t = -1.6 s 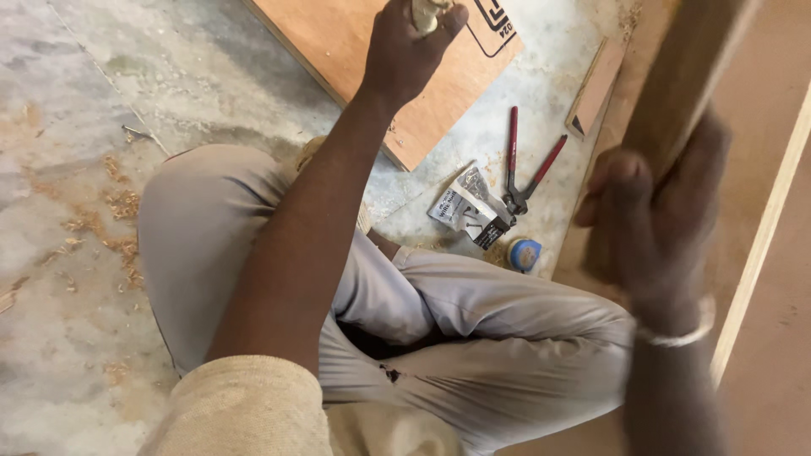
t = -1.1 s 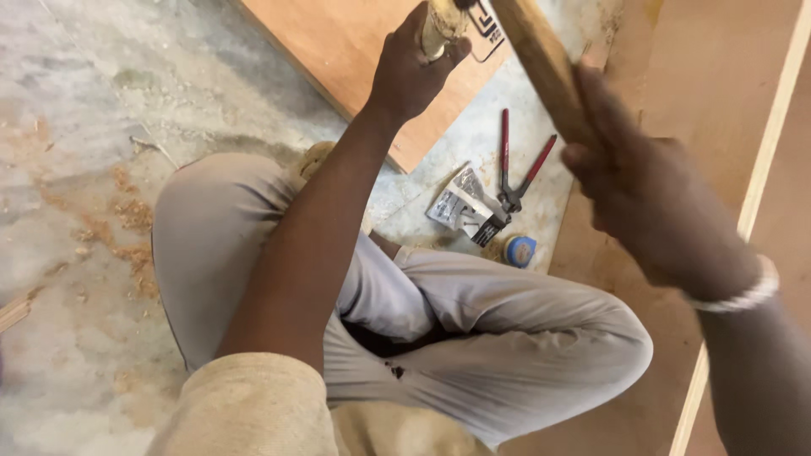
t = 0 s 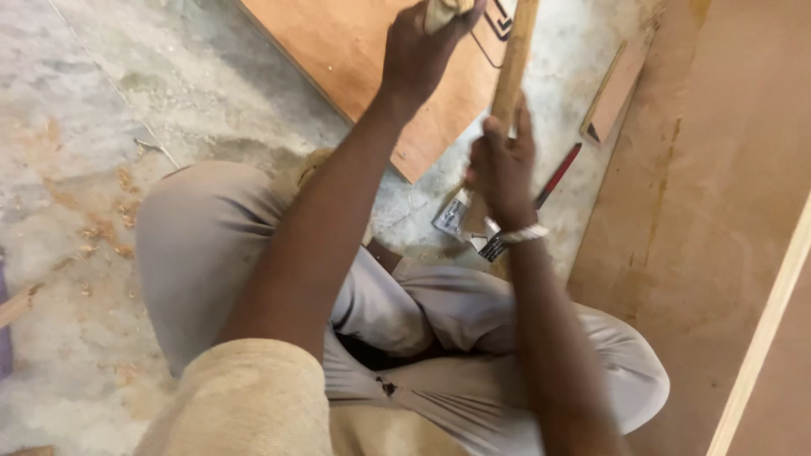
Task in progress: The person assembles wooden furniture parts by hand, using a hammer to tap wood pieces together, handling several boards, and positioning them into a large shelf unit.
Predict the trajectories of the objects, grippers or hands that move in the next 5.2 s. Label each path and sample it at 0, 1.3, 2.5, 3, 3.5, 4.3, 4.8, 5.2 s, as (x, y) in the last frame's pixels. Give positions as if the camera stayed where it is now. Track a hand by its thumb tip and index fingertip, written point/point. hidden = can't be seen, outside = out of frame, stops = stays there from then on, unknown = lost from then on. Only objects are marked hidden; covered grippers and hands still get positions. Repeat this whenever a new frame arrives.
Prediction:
wooden-handled hammer: (511, 76) (487, 81) (456, 159) (448, 167) (442, 164) (524, 131) (506, 109) (506, 109)
green chisel with pale handle: (437, 23) (386, 81) (248, 35) (237, 61) (237, 61) (239, 47) (274, 48) (272, 58)
red-handled pincers: (547, 187) (547, 187) (547, 187) (547, 187) (547, 187) (547, 187) (547, 187) (549, 161)
left hand: (477, 8)/(466, 19) outside (346, 31)/outside (336, 30)/(290, 19) (338, 29)/(294, 22) (334, 35)/(294, 14) (389, 100)/(380, 47) (365, 94)/(371, 89)
right hand: (485, 120)/(509, 88) (455, 101)/(485, 83) (477, 224)/(488, 167) (481, 242)/(480, 185) (463, 233)/(477, 172) (527, 160)/(515, 163) (541, 133)/(540, 138) (519, 167)/(562, 153)

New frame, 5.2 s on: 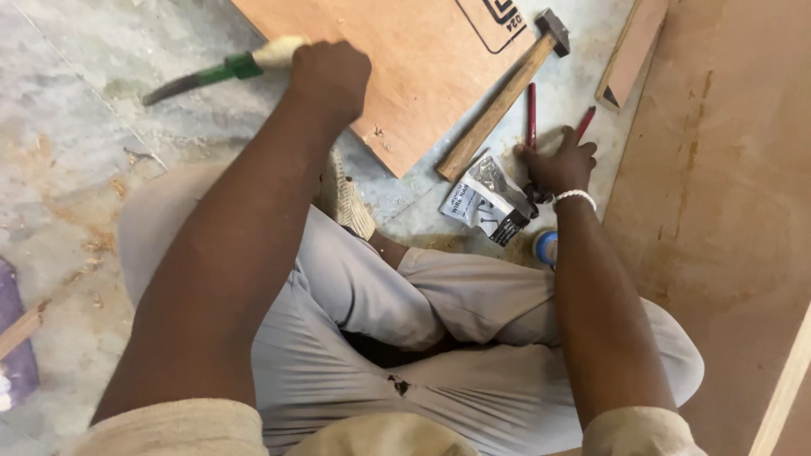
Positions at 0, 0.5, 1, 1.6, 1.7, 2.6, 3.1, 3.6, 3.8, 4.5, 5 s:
green chisel with pale handle: (234, 67) (203, 96) stops
red-handled pincers: (547, 152) (547, 117) (327, 160) (266, 163) (234, 168) (236, 167) (268, 185) (144, 227) (159, 219) (334, 163) (342, 176)
left hand: (346, 92)/(352, 86) (503, 32)/(468, 36) (498, 59)/(469, 59) (439, 57)/(431, 54) (434, 45)/(425, 44) (454, 60)/(422, 66) (454, 69)/(437, 68) (415, 52)/(406, 72) (423, 53)/(413, 63) (420, 121)/(407, 114) (459, 72)/(436, 78)
right hand: (521, 152)/(569, 133) (593, 110)/(608, 64) (435, 111)/(443, 105) (413, 108)/(434, 68) (414, 115)/(430, 57) (418, 130)/(416, 112) (424, 117)/(436, 86) (400, 123)/(405, 68) (404, 121)/(413, 72) (405, 170)/(423, 135) (433, 113)/(443, 95)

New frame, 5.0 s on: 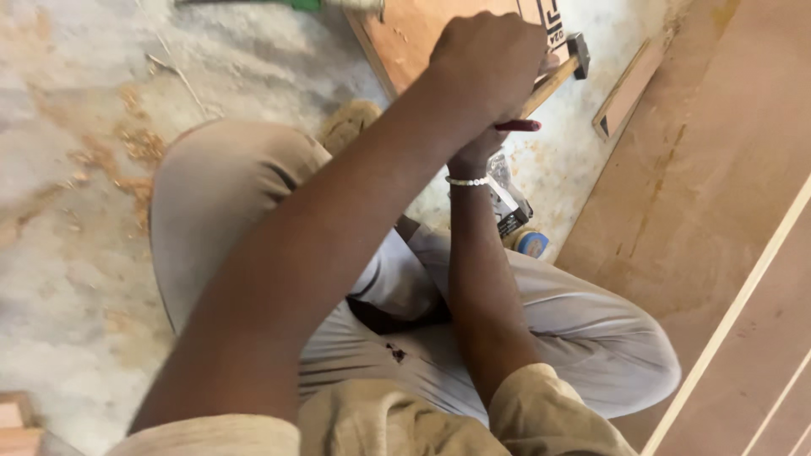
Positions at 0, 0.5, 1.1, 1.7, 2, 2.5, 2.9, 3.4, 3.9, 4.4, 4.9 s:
red-handled pincers: (504, 125) (495, 128) (485, 135) (490, 126) (455, 110) (507, 123) (526, 119) (538, 104) (615, 160) (678, 204) (569, 190)
left hand: (551, 65)/(520, 66) (527, 81)/(504, 73) (539, 56)/(507, 60) (536, 154)/(543, 56) (545, 146)/(551, 61) (559, 125)/(588, 47) (550, 153)/(567, 81) (538, 130)/(541, 43) (481, 42)/(442, 14) (431, 65)/(436, 50) outside
right hand: (476, 100)/(487, 86) (473, 109)/(479, 94) (467, 112)/(479, 74) (458, 94)/(465, 62) (464, 90)/(470, 59) (478, 84)/(482, 57) (491, 97)/(492, 75) (463, 84)/(495, 55) outside (719, 171)/(729, 152) (566, 156)/(606, 149)

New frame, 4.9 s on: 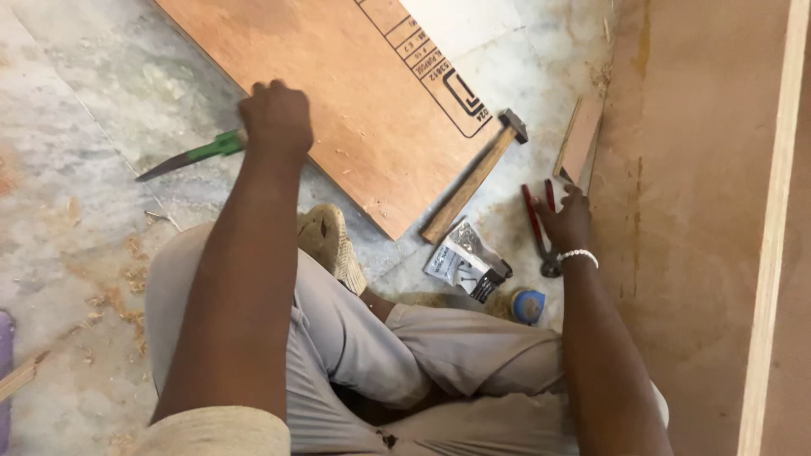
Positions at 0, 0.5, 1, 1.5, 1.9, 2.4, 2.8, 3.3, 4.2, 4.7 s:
red-handled pincers: (545, 231) (545, 244) (546, 258) stops
layered plywood panel with black stamp: (340, 76) (330, 50) (353, 19) outside (247, 16) (311, 18) (331, 9) (338, 51) (362, 70) (356, 77)
left hand: (303, 123)/(299, 106) (379, 147)/(334, 142) (382, 140)/(343, 141) (391, 78)/(396, 59) (458, 126)/(416, 5) (437, 158)/(445, 141) (429, 170)/(445, 148) (438, 189)/(455, 169) (403, 100)/(329, 14) (370, 60)/(318, 13)
right hand: (532, 201)/(568, 187) (480, 121)/(511, 110) (525, 93)/(561, 98) (442, 191)/(495, 143) (429, 195)/(489, 138) (403, 242)/(427, 217) (370, 249)/(395, 222) (368, 248)/(385, 223) (370, 245)/(387, 221) (383, 255)/(399, 231)

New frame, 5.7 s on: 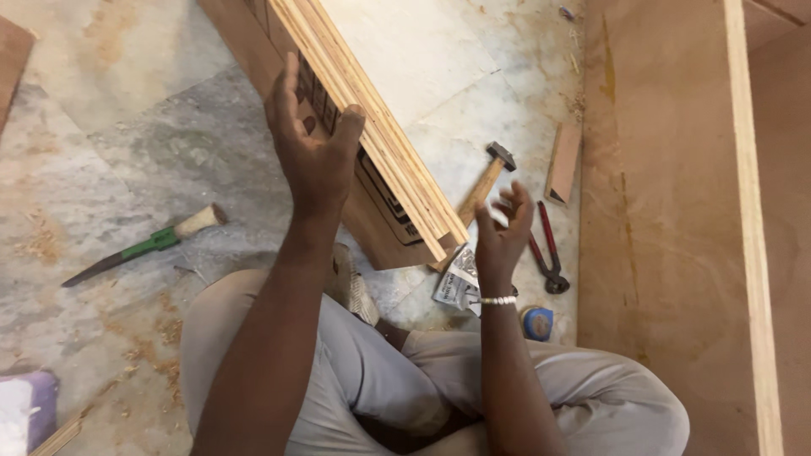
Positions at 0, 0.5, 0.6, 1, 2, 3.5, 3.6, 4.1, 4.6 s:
wooden-handled hammer: (474, 203) (489, 213) (504, 203) (574, 308) (573, 279) (447, 257) (435, 264) (539, 254) (539, 254)
layered plywood panel with black stamp: (340, 114) (325, 121) (321, 121) (335, 125) (318, 136) (306, 20) outside (487, 73) (784, 205)
left hand: (353, 117)/(292, 59) (364, 113)/(383, 111) (367, 98)/(383, 101) (384, 89)/(380, 91) (369, 87)/(368, 94) (454, 172)/(427, 149) (453, 177)/(425, 158) (672, 102)/(586, 94) outside
right hand: (478, 208)/(512, 189) (476, 219)/(472, 218) (502, 230)/(496, 220) (552, 349)/(578, 297) (552, 357)/(569, 337) (434, 246)/(428, 242) (420, 255)/(441, 233) (401, 303)/(424, 268) (459, 306)/(467, 296)

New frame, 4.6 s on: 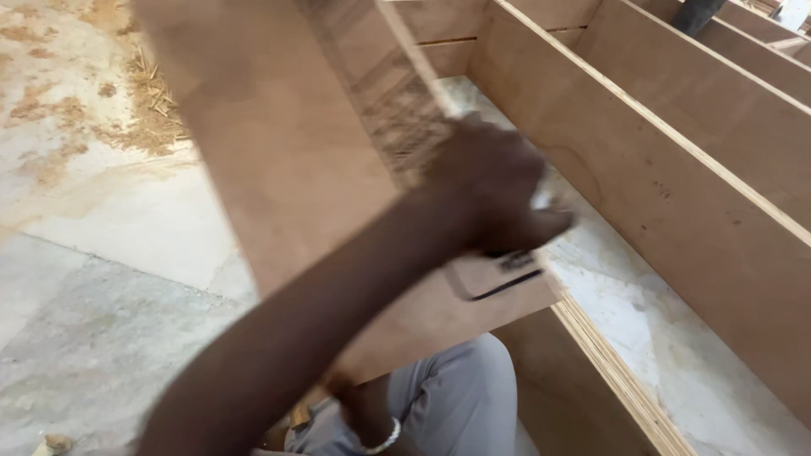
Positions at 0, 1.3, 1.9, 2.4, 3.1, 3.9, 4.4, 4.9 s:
layered plywood panel with black stamp: (342, 177) (429, 86) (385, 58) (445, 122) (459, 136) (476, 133) (463, 143) (460, 134)
bunch of plywood strips: hidden hidden (581, 4) (694, 57) (595, 96) (174, 260) (180, 313) (180, 313)
left hand: (565, 216)/(507, 206) (412, 150)/(381, 144) (519, 108)/(491, 64) (470, 151)/(454, 115) (460, 147)/(440, 114) (487, 136)/(477, 105) (439, 115)/(434, 93) (422, 100)/(397, 89)
right hand: (318, 374)/(327, 358) (434, 184)/(465, 185) (607, 24)/(617, 23) (708, 17)/(694, 8) (595, 80)/(551, 91) (215, 228)/(223, 201) (498, 180)/(498, 187) (496, 169)/(511, 183)

